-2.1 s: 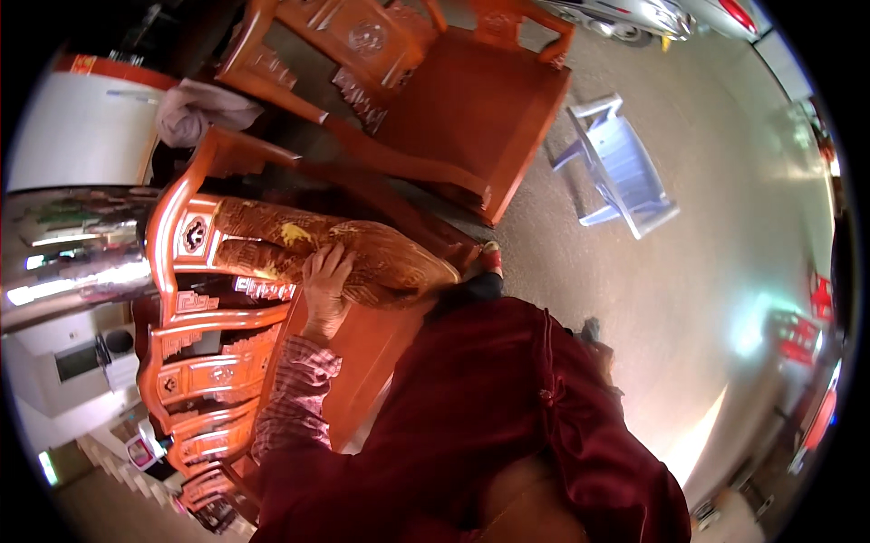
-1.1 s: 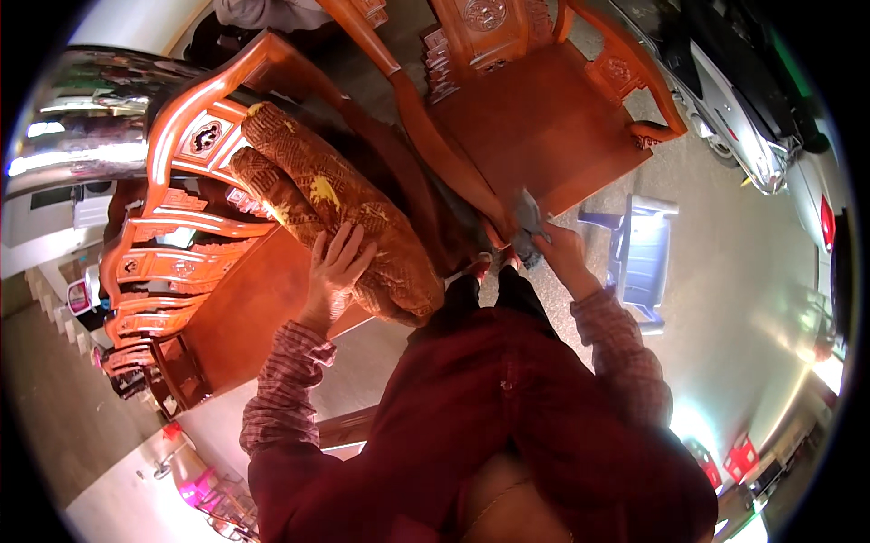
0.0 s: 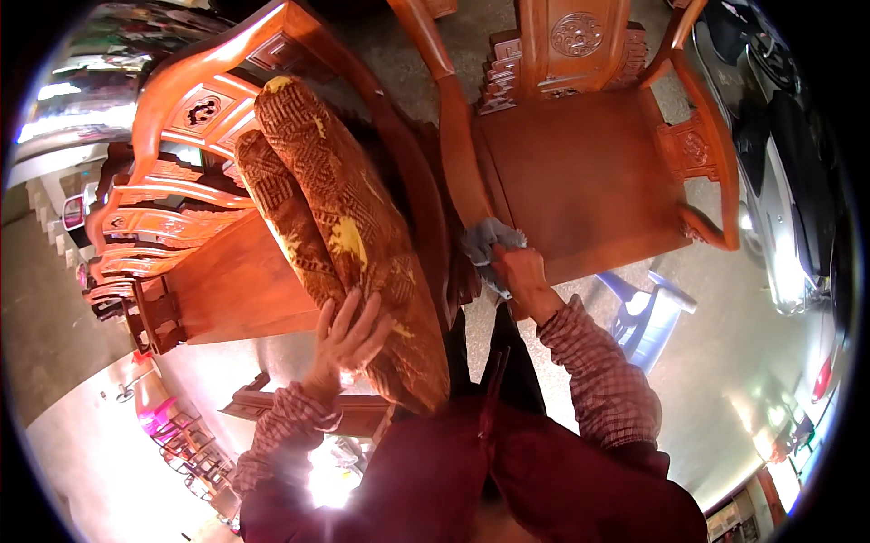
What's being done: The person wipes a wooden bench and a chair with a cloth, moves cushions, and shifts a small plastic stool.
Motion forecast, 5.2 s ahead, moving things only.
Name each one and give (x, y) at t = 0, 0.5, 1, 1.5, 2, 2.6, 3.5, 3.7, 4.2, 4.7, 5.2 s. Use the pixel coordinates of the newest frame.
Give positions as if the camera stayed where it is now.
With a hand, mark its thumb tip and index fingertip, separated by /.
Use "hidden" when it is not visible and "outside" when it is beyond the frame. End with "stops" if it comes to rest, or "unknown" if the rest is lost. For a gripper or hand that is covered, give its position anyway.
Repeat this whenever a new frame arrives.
blue-grey cleaning cloth: (489, 250) (458, 90) (377, 113) (426, 221) (476, 336) (581, 351) (590, 427) (577, 429) (599, 395) (605, 402) (620, 396)
folded brown patterned cushion: (347, 244) (343, 235) (341, 243) (332, 255) (360, 244) (391, 218) (380, 224) (378, 221) (382, 221) (382, 221) (413, 257)
small light-blue plastic chair: (648, 319) (648, 319) (648, 319) (648, 319) (648, 319) (648, 319) (650, 358) stops
left hand: (376, 331)/(386, 317) (378, 347)/(389, 336) (383, 349)/(390, 340) (365, 337)/(372, 336) (378, 318)/(396, 306) (390, 278)/(430, 262) (341, 276)/(341, 234) (345, 271)/(337, 230) (307, 274)/(309, 237) (310, 299)/(292, 272) (463, 323)/(469, 296)
right hand: (498, 263)/(500, 254) (463, 85)/(470, 81) (389, 105)/(390, 103) (433, 235)/(427, 231) (473, 351)/(477, 345) (585, 357)/(589, 355) (597, 418)/(598, 420) (583, 428)/(584, 434) (603, 406)/(602, 402) (610, 410)/(608, 410) (628, 400)/(621, 402)

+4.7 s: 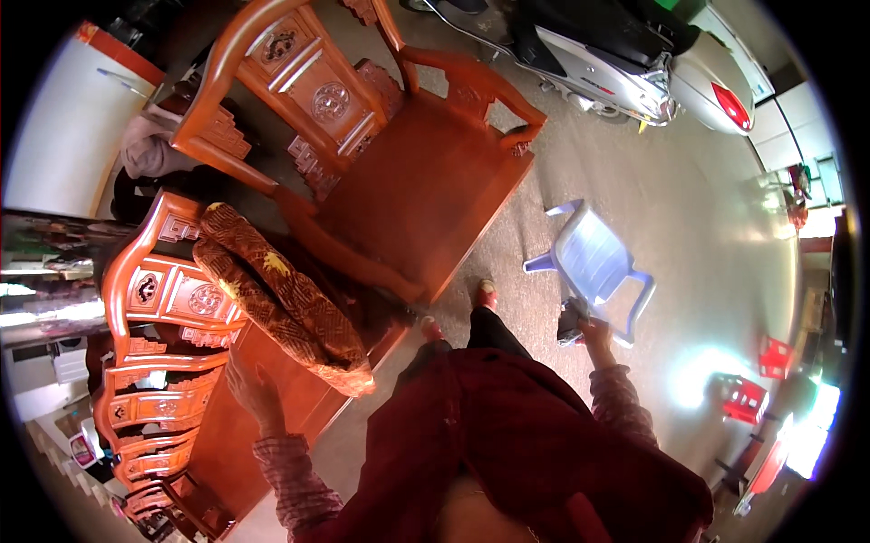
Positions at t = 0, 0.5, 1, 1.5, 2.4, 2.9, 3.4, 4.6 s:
blue-grey cleaning cloth: (571, 320) (585, 307) (586, 314) (599, 331) (619, 233) (581, 136) (513, 114) (488, 79)
folded brown patterned cushion: (283, 299) (290, 292) (285, 262) stops
left hand: (255, 363)/(231, 342) (337, 309)/(317, 284) (383, 242)/(380, 217) (391, 188)/(392, 172) (419, 213)/(410, 206) (507, 207)/(497, 196) (546, 294)/(531, 291) (594, 288)/(573, 297)
right hand: (581, 321)/(581, 324) (594, 303)/(592, 311) (592, 322)/(594, 329) (600, 341)/(600, 350) (624, 238)/(623, 246) (587, 135)/(592, 135) (521, 114)/(521, 108) (487, 77)/(487, 66)

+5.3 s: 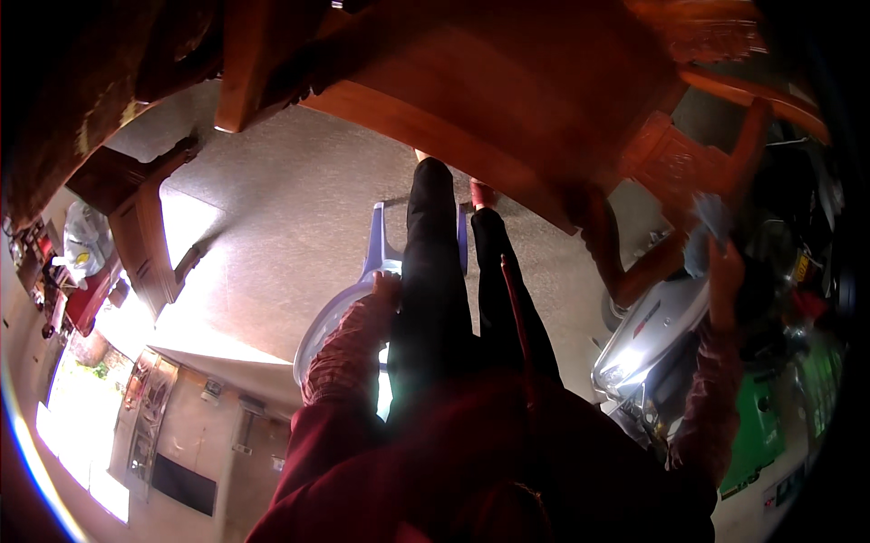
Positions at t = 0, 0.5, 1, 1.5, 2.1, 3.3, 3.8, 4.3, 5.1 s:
blue-grey cleaning cloth: (707, 232) (717, 240) (717, 240) (726, 250) hidden hidden hidden (625, 280) (653, 281)
small light-blue plastic chair: (374, 292) (377, 301) (365, 306) (355, 298) (350, 289) (341, 338) (346, 301) (351, 265) (348, 264)
left hand: (396, 291)/(397, 281) (411, 300)/(414, 297) (346, 291)/(343, 286) (348, 275)/(335, 245) (357, 271)/(346, 259) (355, 282)/(346, 274) (355, 278)/(342, 267) (353, 258)/(347, 248) (359, 260)/(345, 248)
right hand: (711, 239)/(717, 234) (722, 250)/(727, 241) (723, 252)/(729, 240) (732, 266)/(739, 258) (745, 283)/(743, 275) unknown

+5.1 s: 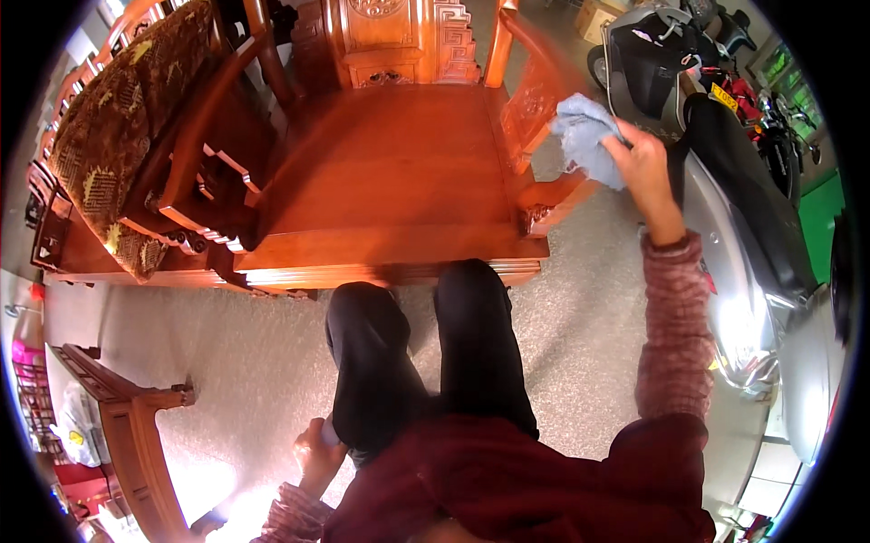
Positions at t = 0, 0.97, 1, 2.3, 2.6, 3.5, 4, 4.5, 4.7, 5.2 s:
blue-grey cleaning cloth: (587, 137) (567, 107) (564, 108) (375, 201) (381, 216) (236, 182) (304, 229) (266, 183) (239, 160) (261, 195)
left hand: (349, 435)/(328, 425) (348, 444)/(326, 430) (348, 445)/(325, 431) (348, 423)/(334, 409) (331, 350)/(310, 329) (232, 171)/(230, 159) (322, 250)/(309, 225) (255, 190)/(247, 177) (220, 171)/(217, 153) (238, 181)/(236, 182)
right hand: (610, 136)/(610, 120) (583, 98)/(581, 80) (583, 98)/(580, 79) (380, 184)/(409, 189) (391, 186)/(419, 206) (597, 77)/(600, 63) (566, 104)/(564, 86) (574, 107)/(568, 92) stops

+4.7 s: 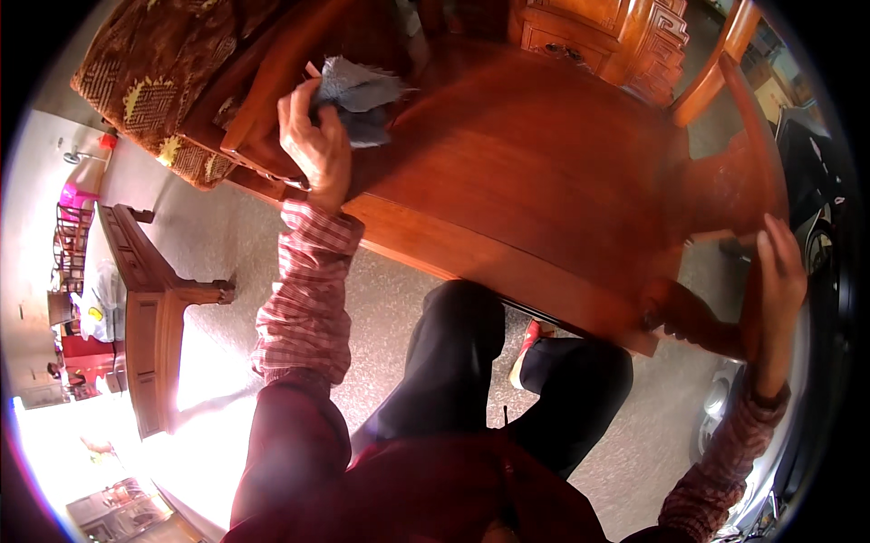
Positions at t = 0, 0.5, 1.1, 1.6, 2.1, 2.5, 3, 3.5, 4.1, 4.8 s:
blue-grey cleaning cloth: (356, 98) (376, 130) (354, 135) (433, 120) (410, 134) (423, 76) (562, 84) (612, 211) (640, 88) (655, 130)
left hand: (326, 106)/(326, 80) (351, 107)/(348, 106) (400, 131)/(381, 116) (397, 114)/(392, 90) (433, 157)/(430, 125) (440, 79)/(435, 63) (575, 94)/(578, 85) (581, 231)/(608, 215) (641, 89)/(635, 79) (703, 157)/(698, 157)
right hand: (766, 248)/(769, 223) (766, 246)/(768, 222) (772, 253)/(771, 227) (769, 246)/(770, 225) (766, 249)/(769, 227) (770, 256)/(770, 235) (768, 257)/(761, 237) (759, 247)/(766, 222) (755, 261)/(758, 223) (752, 268)/(751, 256)

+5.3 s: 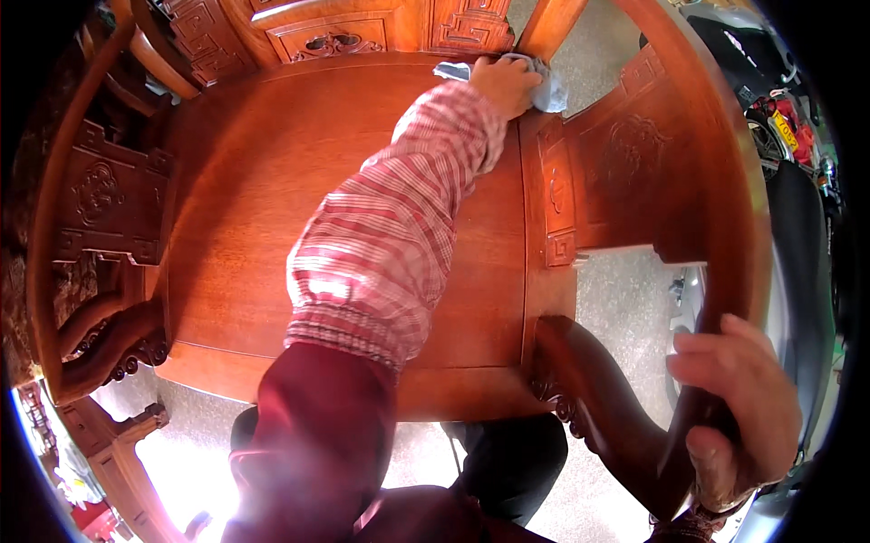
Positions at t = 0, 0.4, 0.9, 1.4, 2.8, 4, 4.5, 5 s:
blue-grey cleaning cloth: (533, 81) (502, 127) (518, 283) (406, 481) (418, 383) (407, 73) (247, 78) (213, 100)
left hand: (539, 85)/(544, 67) (500, 157)/(510, 140) (504, 330)/(518, 315) (420, 471)/(437, 450) (382, 356)/(401, 327) (416, 95)/(413, 68) (236, 96)/(228, 84) (213, 125)/(203, 123)
right hand: (688, 448)/(695, 368) (712, 377)/(715, 300) (711, 327)/(729, 254) (709, 305)/(723, 239) (723, 318)/(727, 253) (731, 355)/(728, 301) unknown

